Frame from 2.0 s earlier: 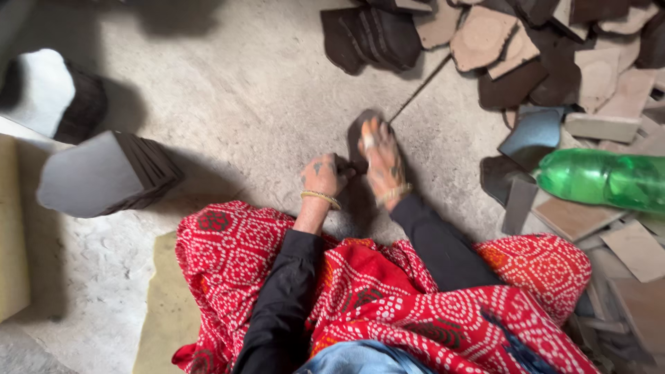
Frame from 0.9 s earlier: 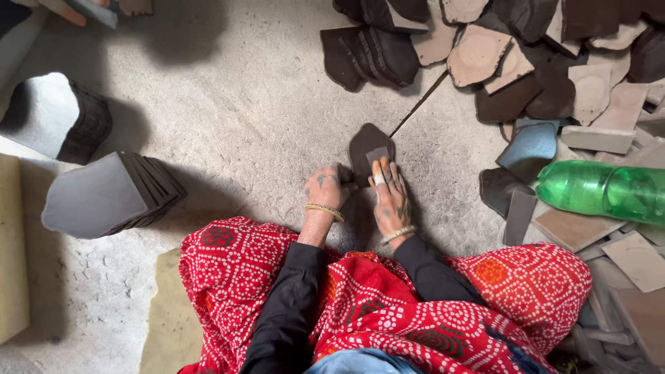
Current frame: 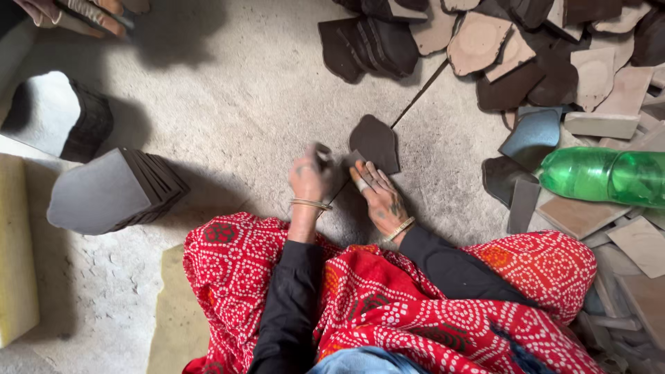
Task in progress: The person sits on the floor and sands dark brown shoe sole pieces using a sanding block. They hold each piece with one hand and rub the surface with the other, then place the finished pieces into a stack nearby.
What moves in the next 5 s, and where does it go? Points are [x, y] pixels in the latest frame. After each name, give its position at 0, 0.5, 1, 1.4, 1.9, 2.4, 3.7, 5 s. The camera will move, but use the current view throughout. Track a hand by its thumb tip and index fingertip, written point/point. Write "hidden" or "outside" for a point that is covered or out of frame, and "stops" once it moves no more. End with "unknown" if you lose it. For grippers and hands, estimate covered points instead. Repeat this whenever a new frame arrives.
dark brown sole piece: [374, 144] [374, 144] [374, 144] [370, 148] [346, 141] [350, 147] [354, 142] [352, 137]
small grey sanding block: [356, 164] [366, 116] [363, 164] [367, 185] [381, 167] [338, 126] [361, 139] [357, 122]
left hand: [329, 159]/[325, 150] [321, 142]/[318, 133] [323, 142]/[319, 134] [344, 161]/[384, 128] [318, 187]/[306, 162] [336, 172]/[316, 157] [342, 168]/[323, 143] [348, 172]/[336, 166]
right hand: [379, 183]/[356, 159] [379, 150]/[363, 128] [382, 173]/[361, 151] [384, 204]/[370, 184] [394, 186]/[388, 165] [344, 153]/[341, 131] [355, 156]/[361, 127] [347, 153]/[353, 125]

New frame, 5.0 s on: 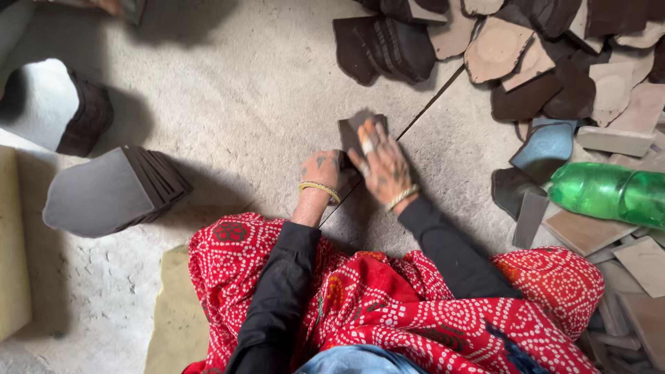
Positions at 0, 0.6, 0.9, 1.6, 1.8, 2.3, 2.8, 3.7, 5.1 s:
dark brown sole piece: [364, 142] [368, 159] stops
small grey sanding block: [365, 124] [355, 112] [361, 135] [368, 136] [345, 158] [360, 129] [389, 166] [370, 163] [352, 151]
left hand: [352, 173]/[340, 166] [337, 180]/[328, 174] [328, 151]/[331, 117] [323, 144]/[328, 127] [300, 117]/[302, 104] [293, 112]/[293, 102] [293, 109]/[294, 101] [221, 109]/[221, 103] [262, 99]/[265, 96]
right hand: [353, 155]/[361, 126] [352, 152]/[355, 143] [349, 166]/[359, 135] [351, 178]/[362, 147] [339, 191]/[347, 155] [344, 174]/[358, 140] [362, 193]/[386, 162] [356, 207]/[366, 166] [342, 195]/[354, 148]

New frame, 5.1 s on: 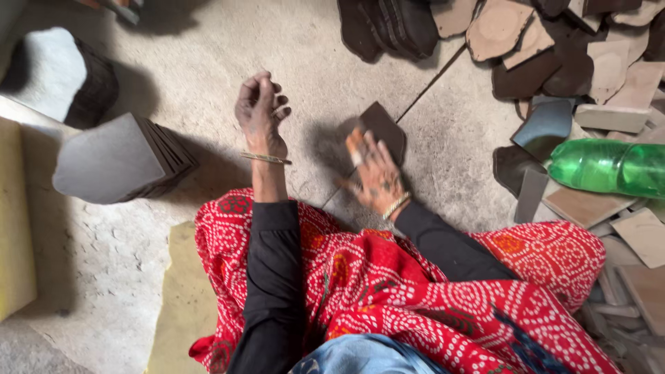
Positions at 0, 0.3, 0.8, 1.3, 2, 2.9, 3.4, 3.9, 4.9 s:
small grey sanding block: [354, 133] [369, 129] [370, 113] [387, 106] [370, 116] [377, 127] [365, 121] [377, 138] [387, 135]
left hand: [267, 78]/[269, 76] [264, 79]/[267, 78] [315, 79]/[317, 77] [332, 82]/[334, 80] [347, 93]/[343, 87] [252, 80]/[253, 74] [259, 81]/[264, 80] [277, 73]/[280, 71] [297, 67]/[301, 65]
right hand: [345, 177]/[357, 130] [356, 159]/[373, 117] [356, 151]/[368, 115] [369, 143]/[386, 112] [352, 153]/[367, 119] [353, 170]/[379, 136] [358, 162]/[365, 124] [375, 170]/[377, 144] [384, 159]/[387, 136]

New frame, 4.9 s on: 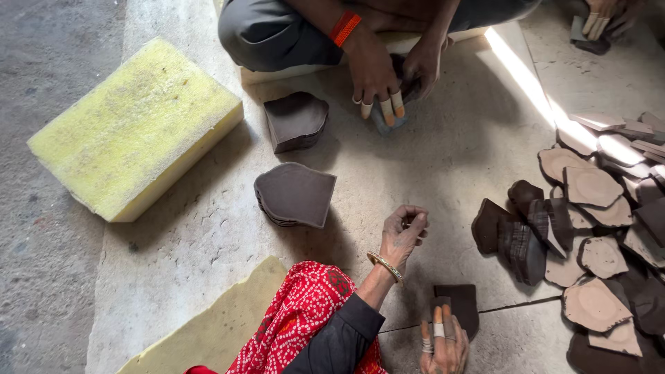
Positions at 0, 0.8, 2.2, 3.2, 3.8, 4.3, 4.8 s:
small grey sanding block: [442, 309] [444, 298] [450, 296] [457, 283] [464, 286] hidden hidden
left hand: [425, 215]/[426, 214] [428, 214]/[428, 215] [430, 281]/[430, 269] [237, 199]/[237, 190] [245, 179]/[266, 184] [245, 179]/[266, 184] [246, 181]/[261, 181]
right hand: [426, 327]/[442, 310] [422, 322]/[445, 302] [420, 318]/[446, 296] [433, 293]/[458, 278] [443, 301]/[460, 288] unknown

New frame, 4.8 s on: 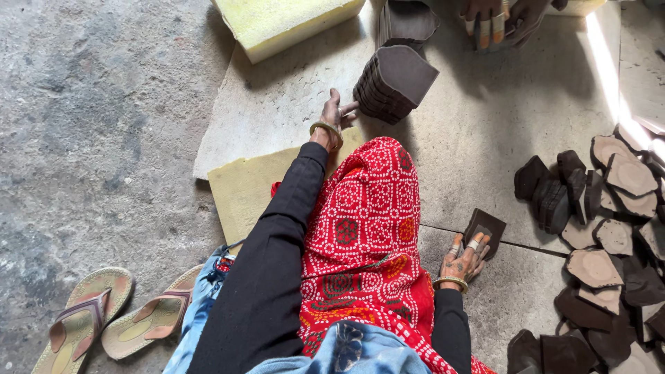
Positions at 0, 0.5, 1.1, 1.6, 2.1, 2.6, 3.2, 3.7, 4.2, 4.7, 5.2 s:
left hand: [333, 77]/[337, 89] [331, 80]/[335, 89] [334, 78]/[336, 85] [336, 81]/[338, 83] [338, 81]/[339, 80] [336, 82]/[336, 80] [336, 81]/[335, 78] [333, 81]/[337, 76] [337, 79]/[338, 73] stops

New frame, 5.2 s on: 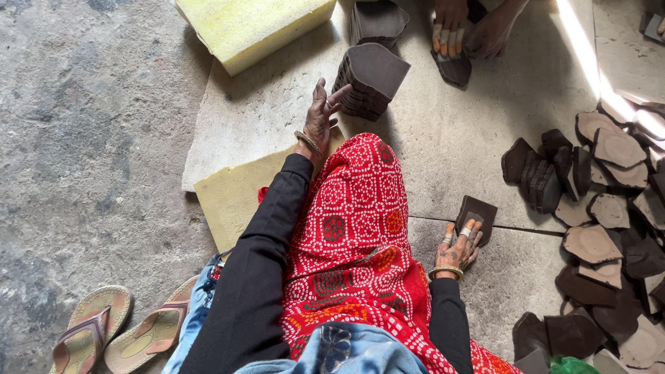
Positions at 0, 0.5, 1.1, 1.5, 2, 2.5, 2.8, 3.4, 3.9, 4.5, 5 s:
dark brown sole piece: [476, 221] [476, 221] [476, 221] [476, 221] [463, 234] [455, 212] [455, 212] [461, 215] [470, 210] stops
small grey sanding block: hidden hidden hidden hidden [475, 240] [457, 237] [440, 220] [455, 210] [454, 215] [453, 221] [466, 212]
left hand: [318, 82]/[322, 76] [318, 81]/[323, 75] [333, 87]/[343, 79] [413, 196]/[423, 184] [442, 229]/[480, 224] [420, 214]/[435, 196] [409, 203]/[415, 191] [428, 216]/[432, 201] [428, 209]/[444, 185] [413, 212]/[434, 181] [442, 182]/[445, 160]

